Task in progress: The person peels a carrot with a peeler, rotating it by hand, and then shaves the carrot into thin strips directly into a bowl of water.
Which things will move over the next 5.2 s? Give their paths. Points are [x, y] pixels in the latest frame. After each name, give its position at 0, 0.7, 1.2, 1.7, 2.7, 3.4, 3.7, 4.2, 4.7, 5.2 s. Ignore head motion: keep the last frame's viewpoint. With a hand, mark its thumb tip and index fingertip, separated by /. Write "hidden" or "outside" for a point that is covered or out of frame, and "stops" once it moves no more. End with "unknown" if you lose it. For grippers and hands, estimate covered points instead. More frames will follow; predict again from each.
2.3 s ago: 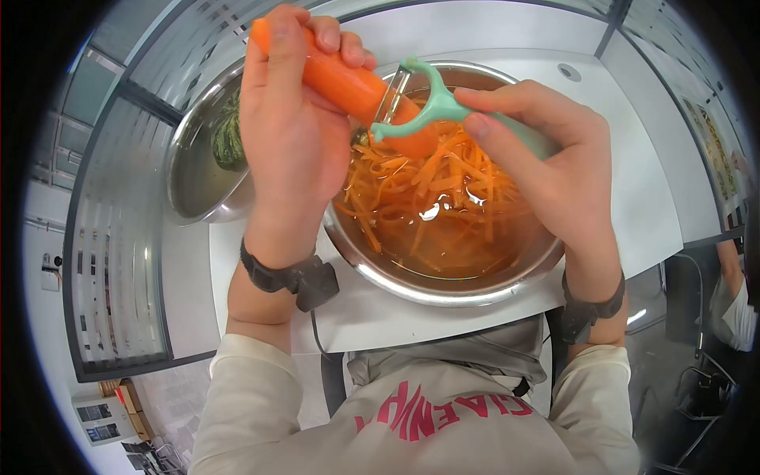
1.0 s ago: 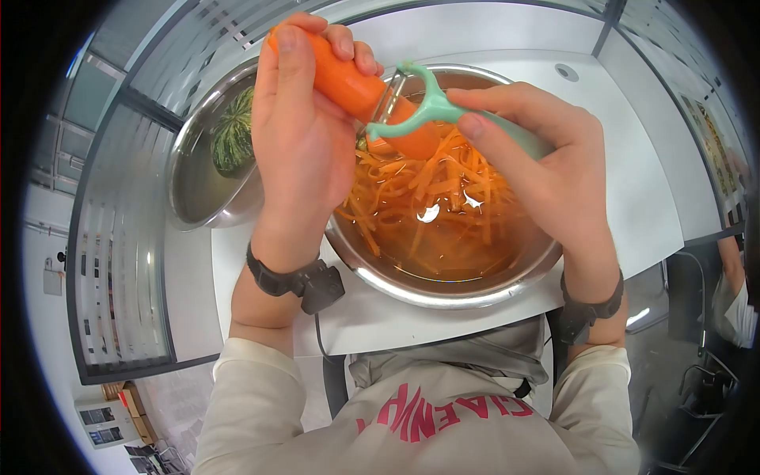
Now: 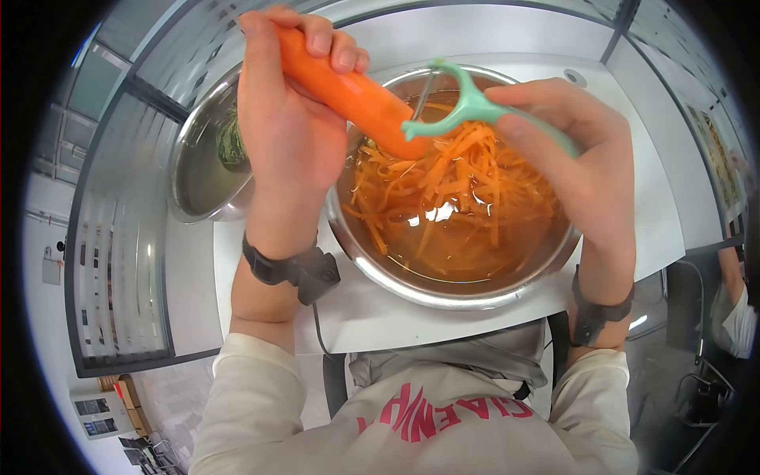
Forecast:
large orange carrot: [349, 91] [328, 87] [343, 81] [365, 81] [322, 80] [324, 76] [336, 78] [337, 83] [315, 78] [334, 103]
mint green Y-shaped peeler: [486, 109] [466, 139] [486, 102] [463, 120] [466, 143] [491, 94] [460, 121] [457, 130] [478, 133] [453, 133]
left hand: [240, 30]/[292, 29] [208, 36]/[247, 33] [260, 24]/[303, 8] [298, 28]/[335, 13] [212, 33]/[251, 22] [229, 31]/[258, 19] [263, 22]/[294, 5] [257, 26]/[285, 15] [208, 34]/[232, 21] [232, 27]/[271, 33]
right hand: [506, 127]/[495, 104] [483, 150]/[473, 134] [503, 121]/[497, 92] [483, 143]/[472, 111] [479, 155]/[474, 137] [505, 114]/[499, 90] [484, 141]/[469, 108] [482, 146]/[463, 117] [497, 148]/[484, 127] [480, 150]/[462, 122]

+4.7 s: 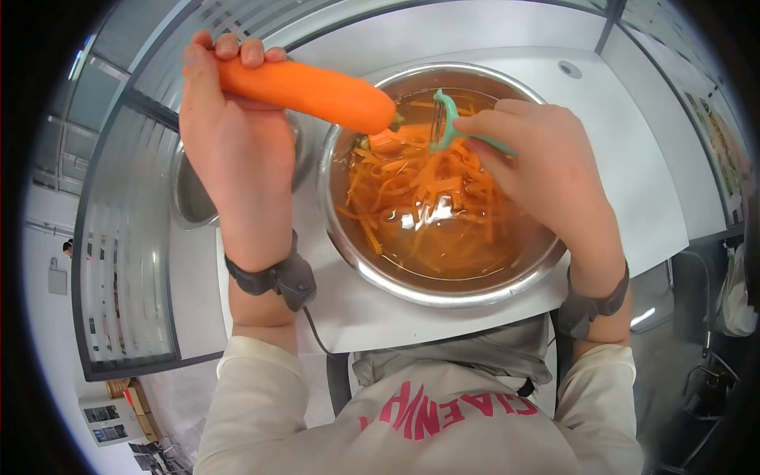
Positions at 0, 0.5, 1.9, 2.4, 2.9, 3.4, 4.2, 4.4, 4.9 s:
large orange carrot: [296, 87] [314, 110] [308, 121] [289, 120] [300, 128] [306, 134] [317, 141] [313, 144] [287, 133]
mint green Y-shaped peeler: [463, 129] [432, 131] [420, 138] [456, 129] [467, 93] [462, 105] [420, 151] [423, 151] [469, 123]
left hand: [191, 53]/[213, 38] [211, 46]/[250, 47] [179, 57]/[243, 78] [152, 71]/[195, 95] [152, 71]/[197, 115] [171, 65]/[213, 117] [187, 64]/[225, 123] [178, 68]/[218, 127] [146, 81]/[182, 139]
right hand: [483, 143]/[468, 123] [461, 146]/[440, 119] [451, 150]/[430, 129] [475, 139]/[461, 116] [493, 109]/[477, 90] [490, 120]/[470, 103] [449, 157]/[426, 136] [451, 159]/[430, 140] [493, 132]/[476, 108]

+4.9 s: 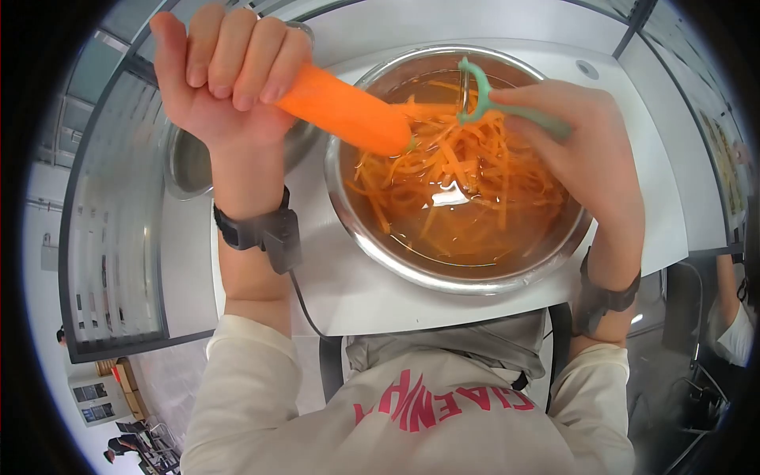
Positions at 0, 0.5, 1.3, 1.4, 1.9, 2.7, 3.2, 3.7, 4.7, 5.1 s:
large orange carrot: [308, 91] [340, 100] [348, 72] [346, 73] [355, 68] [360, 70] [334, 66] [358, 73] stops
mint green Y-shaped peeler: [498, 106] [497, 76] [435, 73] [476, 58] [417, 145] [404, 169] [466, 171] [404, 152] [447, 177] [455, 182]
left hand: [155, 24]/[186, 90] [213, 4]/[226, 81] outside/[310, 23] outside/[305, 24] outside/[348, 22] outside/[336, 19] outside/[295, 24] outside/[328, 21] unknown
right hand: [521, 119]/[506, 92] [510, 101]/[518, 110] [409, 145]/[445, 98] [437, 123]/[474, 89] [438, 181]/[434, 138] [426, 201]/[406, 164] [480, 197]/[471, 164] [423, 182]/[412, 130] [465, 207]/[454, 169] [468, 210]/[461, 170]

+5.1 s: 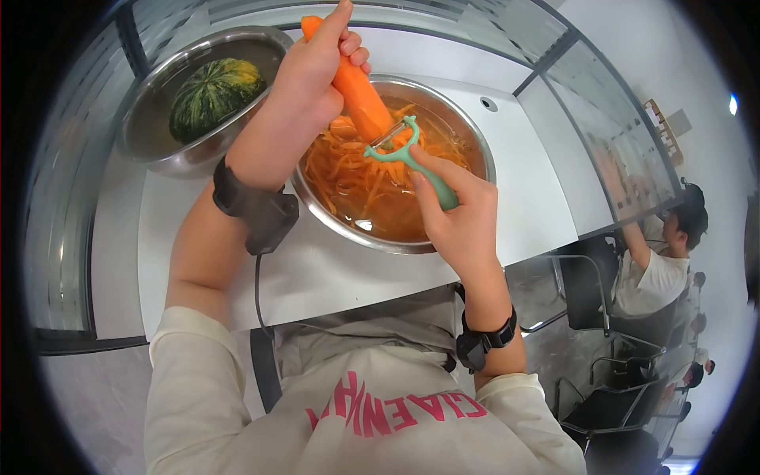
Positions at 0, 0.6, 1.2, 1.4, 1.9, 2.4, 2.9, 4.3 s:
large orange carrot: [351, 82] [335, 70] [357, 80] [359, 78] [344, 75] [340, 70] [346, 74] [339, 75]
mint green Y-shaped peeler: [410, 159] [434, 152] [406, 126] [401, 124] [410, 154] [421, 143] [405, 132] [409, 145]
left hand: [343, 8]/[338, 42] outside/[313, 21] [363, 4]/[347, 40] [369, 4]/[351, 40] [343, 1]/[328, 29] outside/[318, 18] outside/[326, 26] outside/[308, 24]
right hand: [418, 179]/[415, 152] [441, 169]/[439, 146] [415, 143]/[412, 115] [410, 139]/[406, 113] [415, 172]/[412, 148] [432, 164]/[429, 134] [414, 151]/[411, 128] [418, 162]/[413, 140]

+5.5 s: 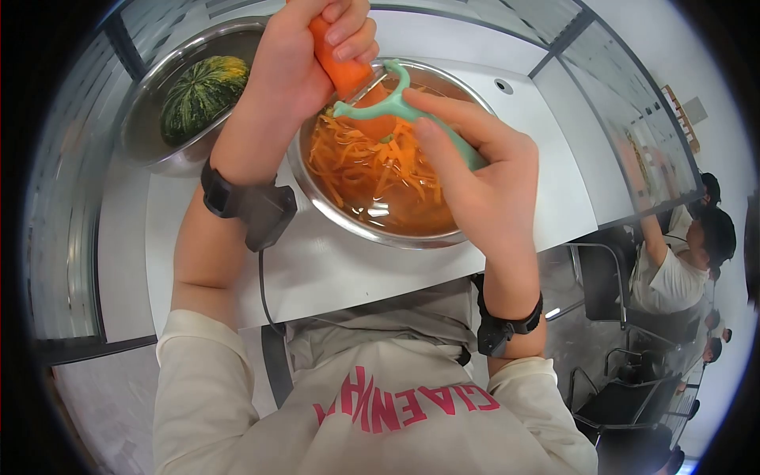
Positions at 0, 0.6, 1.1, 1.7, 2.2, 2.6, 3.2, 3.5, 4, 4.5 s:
large orange carrot: [343, 64] [321, 54] [327, 60] [333, 67] [335, 68] [321, 60] [321, 67] [324, 74] [325, 76] [330, 79]
mint green Y-shaped peeler: [404, 110] [439, 126] [447, 128] [408, 110] [400, 110] [418, 145] [454, 120] [453, 107] [436, 123] [421, 108]
left hand: outside/[319, 19] outside/[264, 2] outside/[262, 10] outside/[285, 19] outside/[286, 20] outside/[256, 9] outside/[267, 9] outside/[290, 8] outside/[282, 16] outside/[289, 21]
right hand: [421, 128]/[412, 101] [450, 155]/[441, 137] [455, 151]/[451, 124] [424, 133]/[420, 105] [414, 133]/[411, 104] [432, 160]/[429, 136] [461, 139]/[464, 110] [442, 153]/[466, 97] [445, 134]/[456, 102] [442, 123]/[438, 107]

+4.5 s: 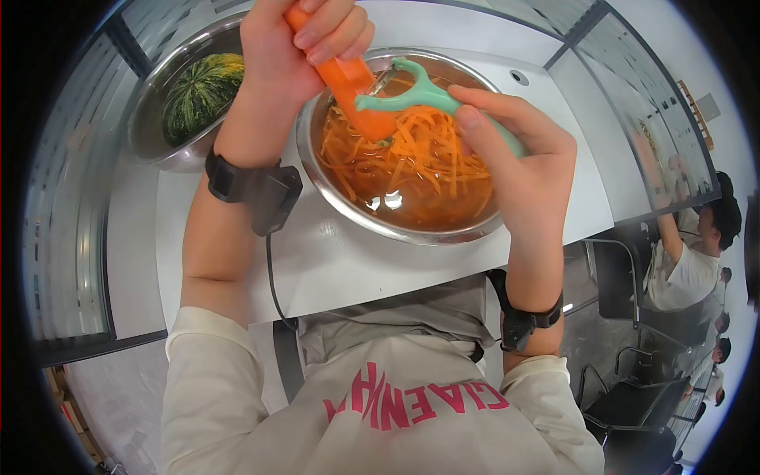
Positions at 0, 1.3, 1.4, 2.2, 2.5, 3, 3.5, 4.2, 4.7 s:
large orange carrot: [340, 69] [341, 64] [344, 65] [334, 58] [347, 61] [333, 54] [333, 58] [349, 69] [354, 50]
mint green Y-shaped peeler: [437, 99] [435, 108] [429, 106] [471, 108] [426, 107] [432, 140] [470, 112] [416, 112] [461, 81]
left hand: outside/[294, 10] outside/[298, 8] outside/[300, 9] outside/[283, 2] outside/[307, 5] outside outside/[269, 3] outside/[299, 2] outside/[330, 4]
right hand: [460, 115]/[455, 98] [456, 131]/[456, 108] [448, 129]/[448, 105] [481, 134]/[482, 111] [443, 131]/[443, 106] [444, 154]/[442, 136] [476, 146]/[458, 126] [395, 135]/[388, 141] [442, 109]/[456, 78]

